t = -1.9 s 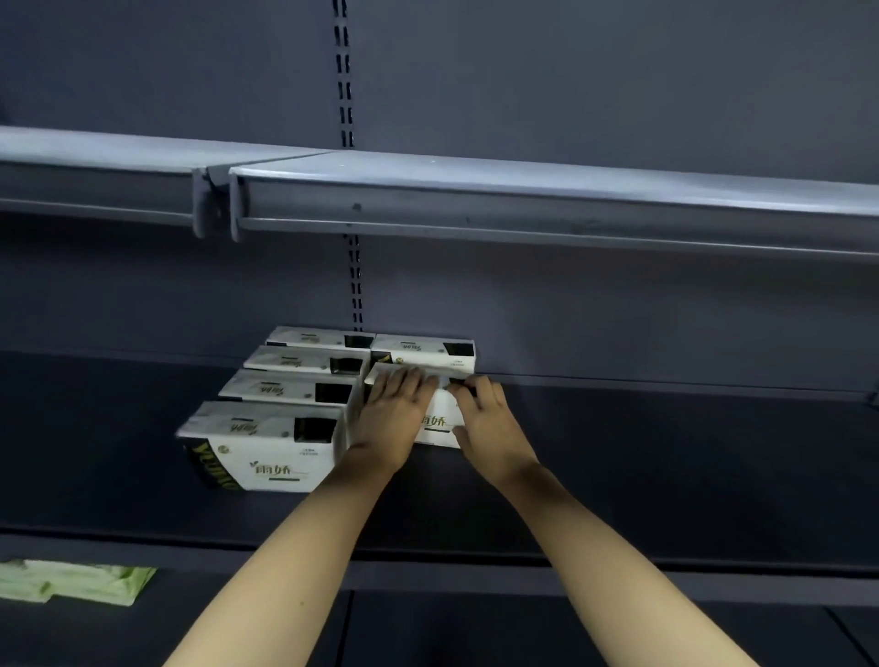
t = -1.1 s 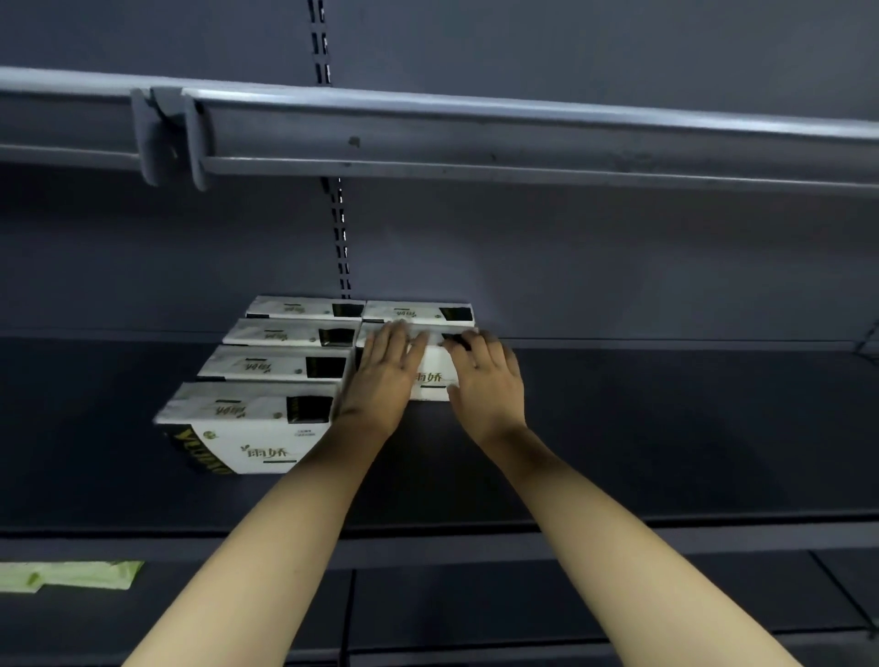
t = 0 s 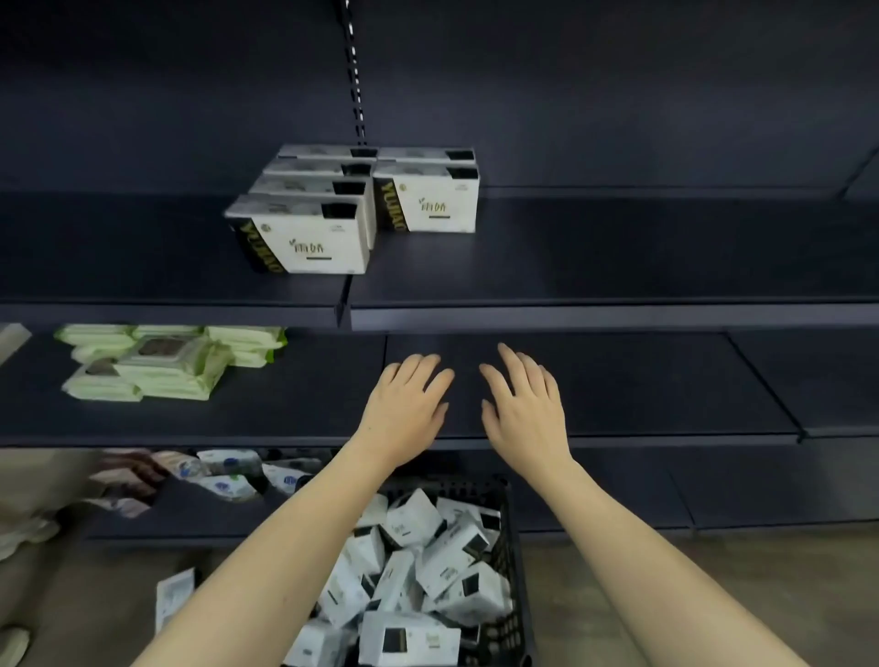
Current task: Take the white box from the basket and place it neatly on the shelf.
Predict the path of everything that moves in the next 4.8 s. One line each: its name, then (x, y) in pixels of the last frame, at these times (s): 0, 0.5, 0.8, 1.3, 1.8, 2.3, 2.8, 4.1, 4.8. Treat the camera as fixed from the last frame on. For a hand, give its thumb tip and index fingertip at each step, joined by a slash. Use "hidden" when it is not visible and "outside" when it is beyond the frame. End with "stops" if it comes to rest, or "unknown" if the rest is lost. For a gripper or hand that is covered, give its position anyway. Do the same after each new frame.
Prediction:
white tissue box with black and gold trim: (452, 556) (452, 556) (452, 556) (452, 556) (462, 546) (451, 554) (448, 507) (456, 252) (459, 248)
left hand: (436, 414)/(440, 380) (416, 572)/(417, 534) (431, 565)/(428, 530) (448, 578)/(442, 521) (457, 575)/(447, 527) (439, 574)/(439, 530) (424, 579)/(445, 503) (409, 300)/(425, 236) (427, 254)/(429, 229)
right hand: (491, 404)/(489, 368) (489, 556)/(490, 514) (486, 596)/(486, 547) (482, 571)/(488, 535) (481, 570)/(490, 537) (490, 573)/(498, 530) (501, 569)/(501, 490) (510, 273)/(505, 214) (493, 266)/(501, 201)

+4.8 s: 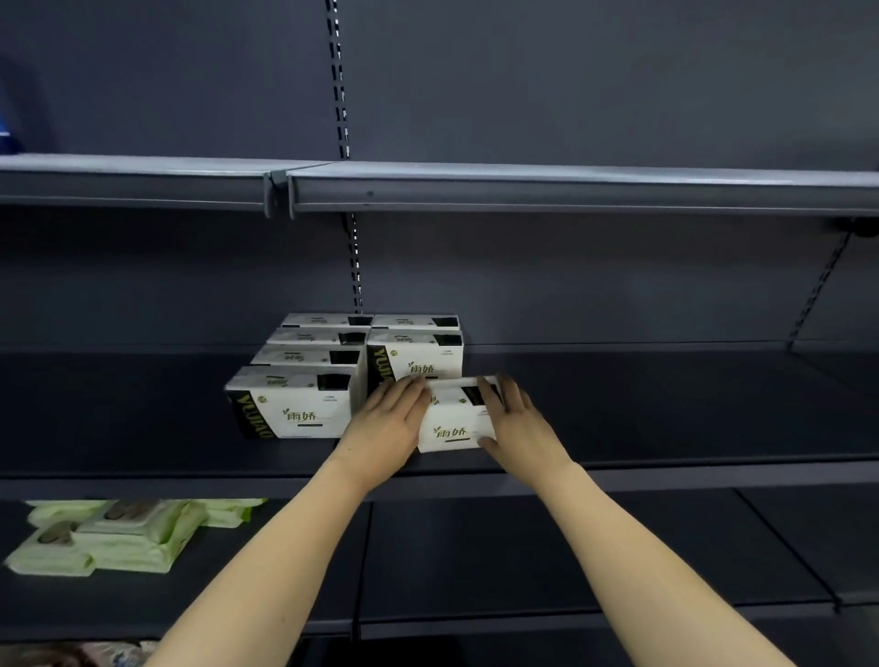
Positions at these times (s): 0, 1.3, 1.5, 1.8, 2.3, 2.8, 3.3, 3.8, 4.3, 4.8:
white tissue box with black and gold trim: (445, 414) (414, 379) stops
left hand: (414, 424)/(417, 397) (380, 419)/(390, 375) (392, 383)/(397, 339) (416, 395)/(412, 344) (429, 502)/(420, 455) outside/(417, 608) outside outside outside outside
right hand: (478, 432)/(483, 371) (433, 409)/(442, 351) (440, 392)/(446, 339) (439, 410)/(446, 356) (471, 558)/(472, 489) outside/(487, 588) outside outside outside outside

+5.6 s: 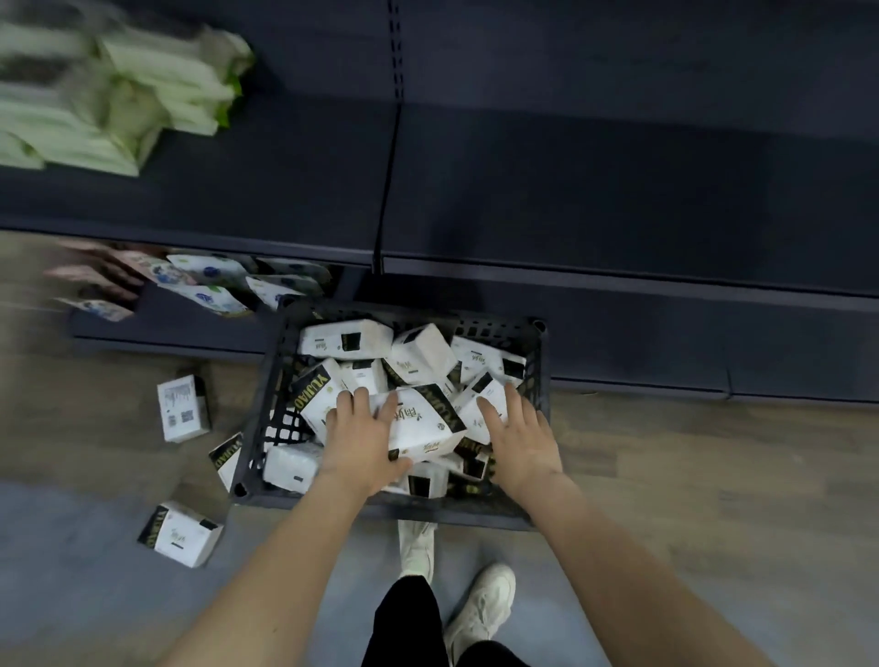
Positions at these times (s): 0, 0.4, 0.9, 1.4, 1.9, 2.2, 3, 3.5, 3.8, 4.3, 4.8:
white tissue box with black and gold trim: (416, 422) (451, 356) (652, 83) hidden outside outside outside outside outside outside outside
left hand: (415, 448)/(392, 377) (421, 427)/(402, 325) (506, 267)/outside unknown
right hand: (503, 463)/(481, 389) (558, 389)/(549, 295) (713, 237)/(716, 75) outside (773, 74)/outside (730, 28)/outside outside outside outside outside outside

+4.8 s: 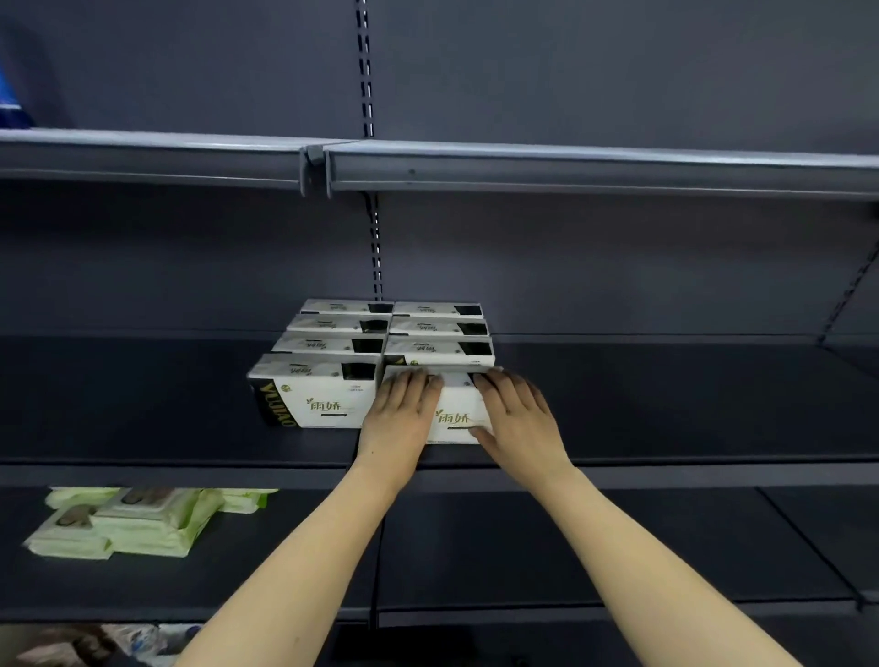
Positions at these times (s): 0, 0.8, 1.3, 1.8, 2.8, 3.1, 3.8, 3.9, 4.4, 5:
white tissue box with black and gold trim: outside outside outside outside outside outside outside outside outside (536, 646)
left hand: (406, 473)/(429, 387) (399, 436)/(422, 362) (435, 531)/(434, 466) outside outside outside outside outside outside outside/(487, 618)
right hand: (474, 437)/(483, 379) (463, 436)/(472, 375) (504, 523)/(509, 464) outside outside outside outside outside outside outside/(586, 597)

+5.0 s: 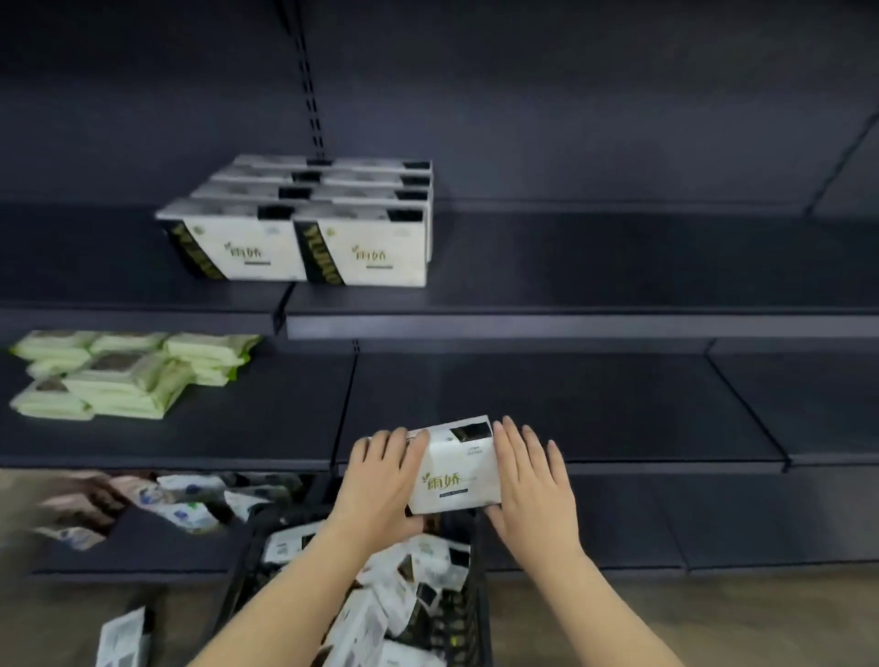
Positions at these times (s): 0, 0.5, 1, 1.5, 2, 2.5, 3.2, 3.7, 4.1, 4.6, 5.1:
white tissue box with black and gold trim: (448, 466) (486, 338) (517, 279) (511, 249) (493, 227) (484, 205) (479, 194) stops
left hand: (414, 548)/(409, 448) (435, 416)/(446, 309) (455, 341)/(486, 247) (483, 308)/(497, 219) (492, 266)/(481, 210) (493, 198)/(483, 149) (486, 189)/(478, 146) (498, 199)/(497, 147) (507, 247)/(505, 213) (437, 361)/(436, 333) (381, 471)/(379, 441)
right hand: (489, 520)/(503, 430) (534, 400)/(564, 305) (548, 346)/(596, 249) (541, 302)/(556, 223) (521, 278)/(528, 217) (510, 260)/(514, 202) (505, 210)/(509, 158) (517, 211)/(522, 164) (510, 251)/(518, 222) (490, 366)/(500, 326) (452, 494)/(454, 441)

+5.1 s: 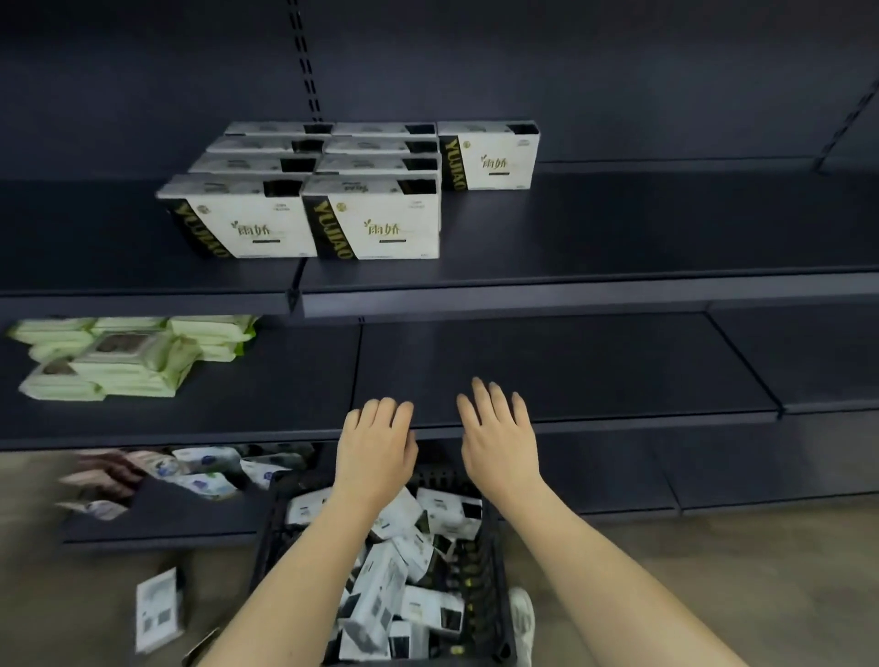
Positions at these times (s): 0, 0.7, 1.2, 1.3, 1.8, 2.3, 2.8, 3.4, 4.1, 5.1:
white tissue box with black and gold trim: (376, 591) (376, 591) (376, 591) (376, 591) (379, 576) (383, 576) (380, 547) (390, 498) (478, 363) (522, 219)
left hand: (404, 443)/(401, 414) (377, 567)/(372, 534) (391, 592)/(371, 557) (388, 596)/(367, 561) (387, 601)/(357, 572) (384, 610)/(355, 570) (348, 613)/(351, 541) (365, 543)/(386, 482) (433, 395)/(448, 326) (493, 260)/(500, 196)
right hand: (473, 460)/(473, 411) (451, 524)/(443, 491) (439, 580)/(430, 546) (443, 602)/(439, 565) (445, 634)/(443, 594) (443, 624)/(441, 585) (433, 560)/(419, 516) (436, 512)/(427, 449) (517, 379)/(507, 319) (559, 272)/(567, 217)

